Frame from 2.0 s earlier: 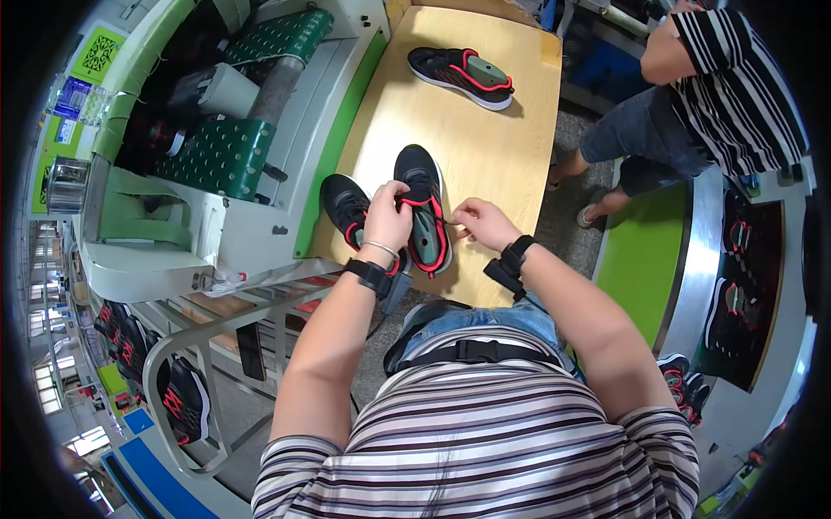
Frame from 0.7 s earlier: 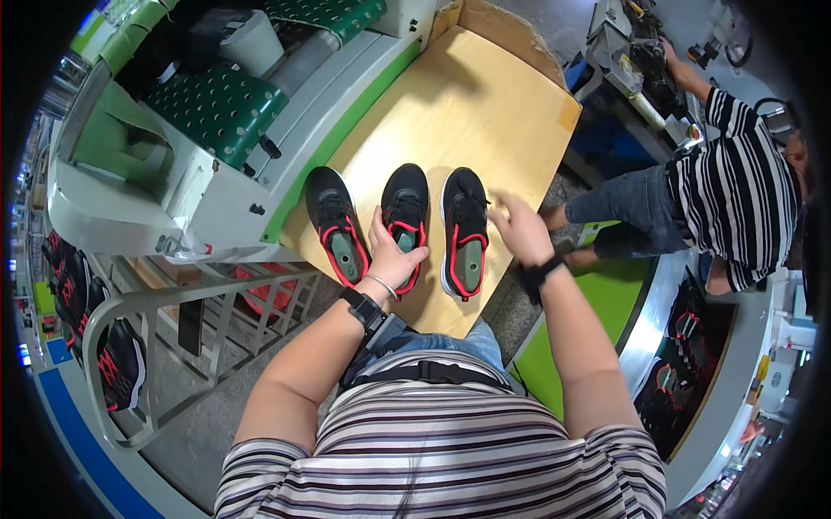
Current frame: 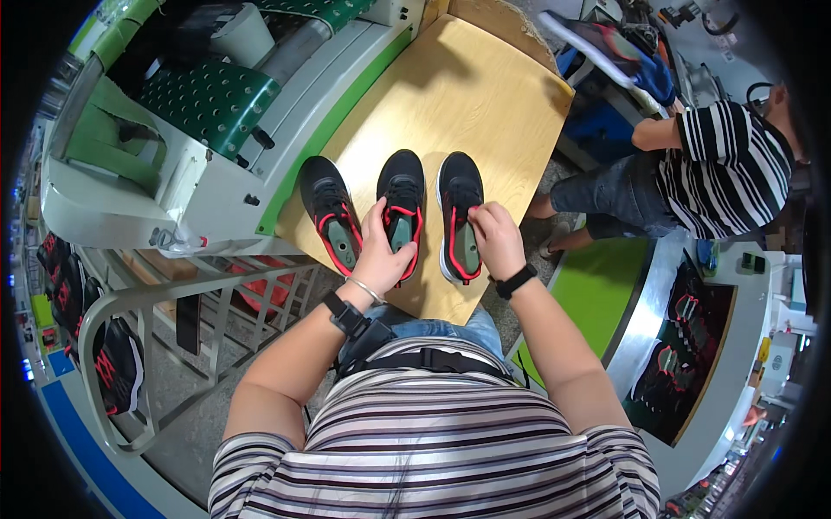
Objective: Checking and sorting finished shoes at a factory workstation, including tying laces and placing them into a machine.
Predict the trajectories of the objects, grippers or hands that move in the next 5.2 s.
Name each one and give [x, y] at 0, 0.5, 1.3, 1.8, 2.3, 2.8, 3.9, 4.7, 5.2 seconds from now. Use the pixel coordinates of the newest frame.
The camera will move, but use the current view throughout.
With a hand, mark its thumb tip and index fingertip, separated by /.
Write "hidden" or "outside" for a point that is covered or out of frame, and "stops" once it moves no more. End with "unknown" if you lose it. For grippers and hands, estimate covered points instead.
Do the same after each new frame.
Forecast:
black sneaker with red trim: [401, 211] [398, 211] [209, 55] [161, 69] stops
black sneaker with red trim: [460, 215] [460, 214] [455, 65] outside outside hidden hidden hidden hidden
black sneaker with red trim: hidden [388, 100] [388, 100] [388, 100] [442, 104] [386, 215] stops
black sneaker with red trim: hidden hidden hidden hidden hidden hidden [418, 119] [424, 139] [437, 204]
left hand: [411, 244]/[379, 199] [416, 242]/[382, 201] [239, 42]/[173, 75] [363, 223]/[345, 190] [355, 217]/[341, 184] stops
right hand: [473, 221]/[475, 217] [475, 234]/[480, 218] [482, 114]/[483, 83] [314, 18]/outside [429, 113]/[476, 91] [401, 229]/[412, 195] [401, 213]/[397, 203] [439, 166]/[457, 143] [443, 167]/[443, 160]

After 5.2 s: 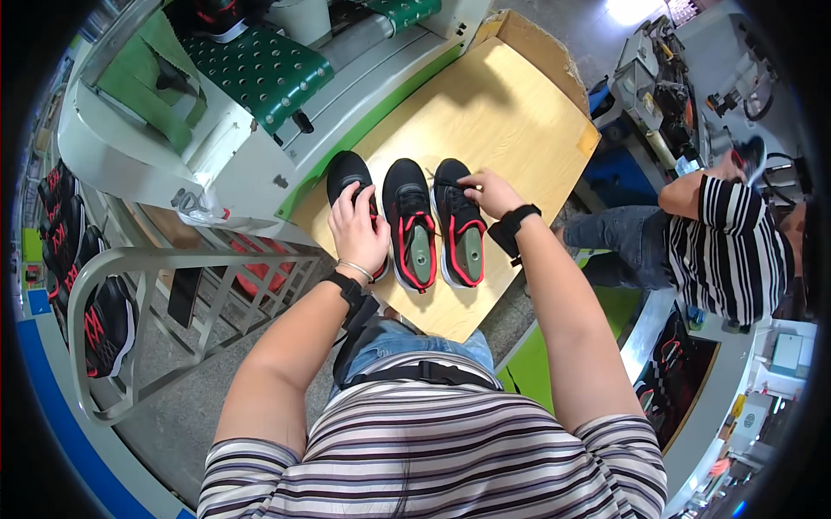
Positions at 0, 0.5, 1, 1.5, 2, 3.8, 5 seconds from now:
black sneaker with red trim: [410, 224] [410, 224] [408, 215] [415, 218] [261, 66] [203, 21] [203, 21]
black sneaker with red trim: [458, 223] [454, 223] [458, 218] [471, 200] outside outside hidden
left hand: [378, 218]/[372, 189] [377, 220]/[371, 190] [437, 251]/[420, 209] [417, 214]/[382, 180] [274, 38]/[214, 35] [373, 231]/[365, 197] [364, 208]/[357, 193]
right hand: [468, 188]/[468, 181] [470, 235]/[471, 228] [463, 232]/[469, 216] [478, 226]/[491, 200] [390, 13]/outside [447, 267]/[472, 229] [435, 233]/[444, 220]

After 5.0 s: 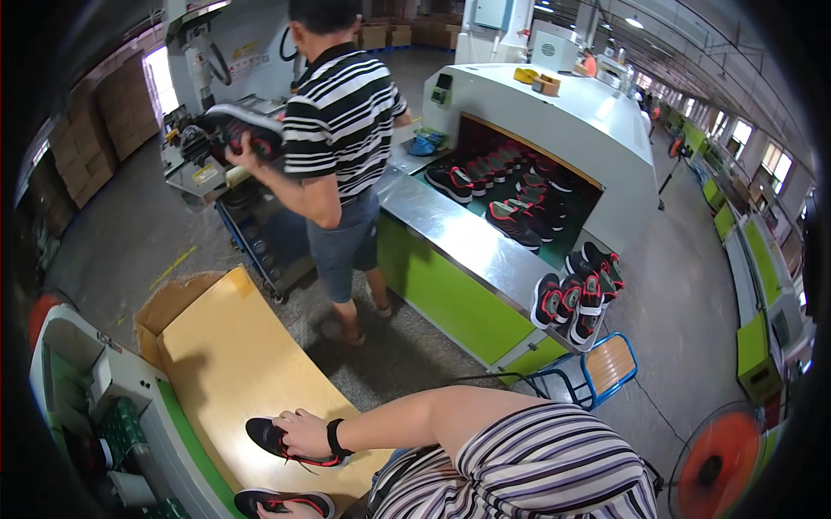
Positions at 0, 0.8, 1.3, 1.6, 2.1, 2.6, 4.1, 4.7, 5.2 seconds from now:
black sneaker with red trim: [293, 440] [277, 477] [286, 473] [286, 473] [286, 473] [286, 473] [154, 508] outside outside
black sneaker with red trim: hidden [200, 391] [205, 382] [265, 426] [297, 433] [278, 452] [99, 413] [108, 440] [108, 440]
left hand: [271, 501]/[259, 502] [293, 500]/[264, 502] stops
right hand: [295, 454]/[287, 443] [324, 493]/[282, 456] [227, 374]/[227, 361] [314, 424]/[309, 406] [280, 437]/[268, 437] [311, 432]/[304, 431] [112, 409]/[86, 379] [329, 460]/[307, 459] [232, 375]/[198, 346]

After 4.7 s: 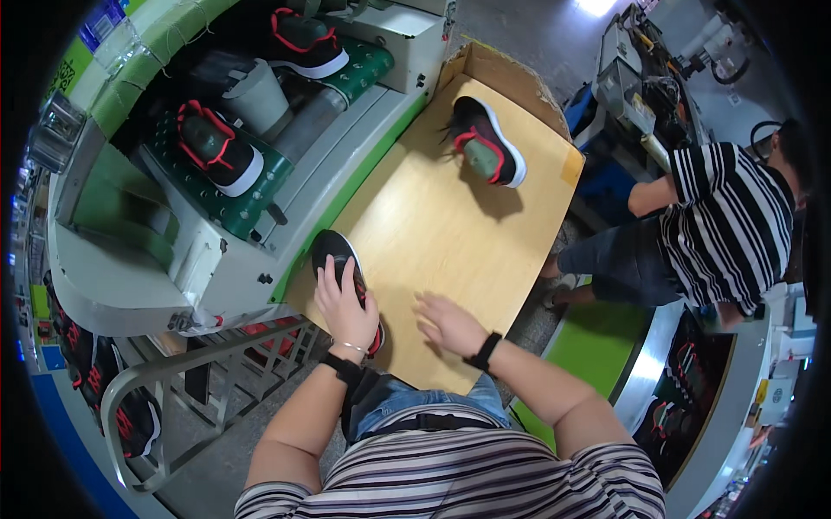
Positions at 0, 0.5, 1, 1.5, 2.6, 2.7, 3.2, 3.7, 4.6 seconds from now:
black sneaker with red trim: [487, 143] [461, 141] [394, 293] [385, 301] [387, 292] [386, 268] stops
black sneaker with red trim: hidden hidden hidden hidden hidden hidden [450, 158] [450, 185] [438, 301]
left hand: [365, 297]/[349, 264] [362, 296]/[351, 274] [365, 293]/[358, 281] [363, 289]/[355, 278] [419, 310]/[389, 275] [419, 316]/[401, 276] [404, 301]/[389, 262] stops
right hand: [422, 333]/[413, 307] [467, 184]/[482, 135] [410, 322]/[419, 296] [406, 283]/[399, 271] [437, 322]/[434, 316] [448, 326]/[444, 321] [430, 266]/[427, 241] [470, 212]/[484, 196] [466, 329]/[459, 315]

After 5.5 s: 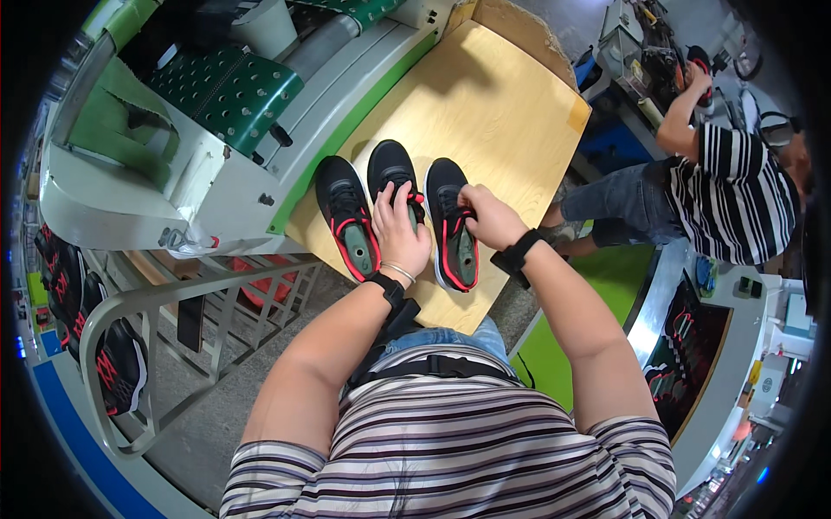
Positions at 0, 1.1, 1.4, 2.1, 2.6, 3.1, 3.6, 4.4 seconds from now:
black sneaker with red trim: [347, 218] [347, 218] [347, 218] [347, 218] [347, 218] [347, 218] [346, 215] [288, 128]
black sneaker with red trim: [451, 223] outside stops
black sneaker with red trim: hidden hidden hidden [509, 105] [450, 237] [447, 238] [450, 236] [454, 57]
left hand: [415, 226]/[404, 184] [298, 75]/[221, 58] [364, 219]/[350, 195] [363, 215]/[360, 199] [364, 211]/[346, 187] [363, 208]/[341, 188] [365, 209]/[337, 190] [303, 185]/[251, 136]
right hand: [466, 222]/[462, 204] [371, 73]/[376, 30] [451, 298]/[435, 265] [528, 133]/[548, 122] [466, 285]/[480, 266] [454, 232]/[455, 217] [469, 244]/[469, 235] [476, 99]/[483, 68]

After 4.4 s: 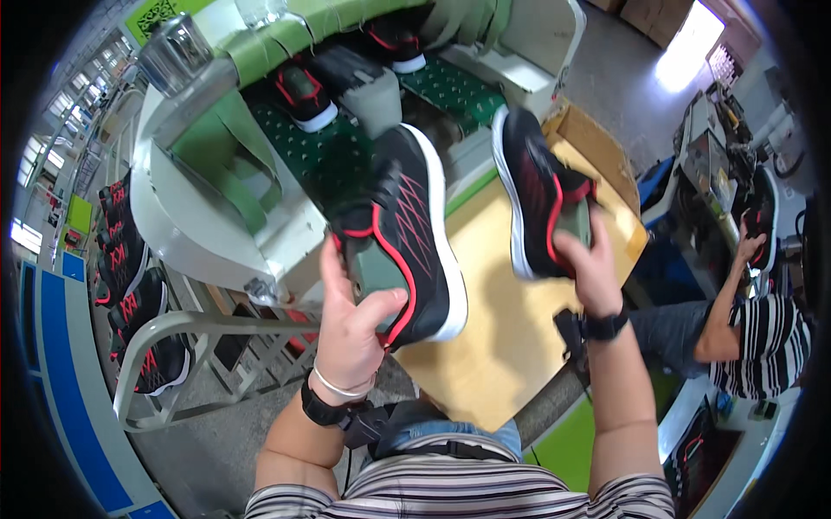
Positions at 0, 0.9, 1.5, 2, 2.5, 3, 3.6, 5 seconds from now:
black sneaker with red trim: [400, 240] [336, 147] stops
black sneaker with red trim: [545, 192] [436, 76] [436, 76] hidden hidden hidden hidden hidden
black sneaker with red trim: hidden [530, 208] [511, 300] [489, 356] [487, 358] [485, 358] [486, 357] [529, 356]
left hand: [398, 290]/[357, 222] [421, 341]/[398, 306] [426, 340]/[402, 303] [426, 333]/[404, 296] unknown
right hand: [556, 235]/[566, 202] [506, 283]/[518, 260] [509, 336]/[533, 328] [515, 338]/[510, 324] [493, 374]/[502, 370] [498, 358]/[511, 351] [480, 381]/[511, 343] [522, 388]/[551, 364]

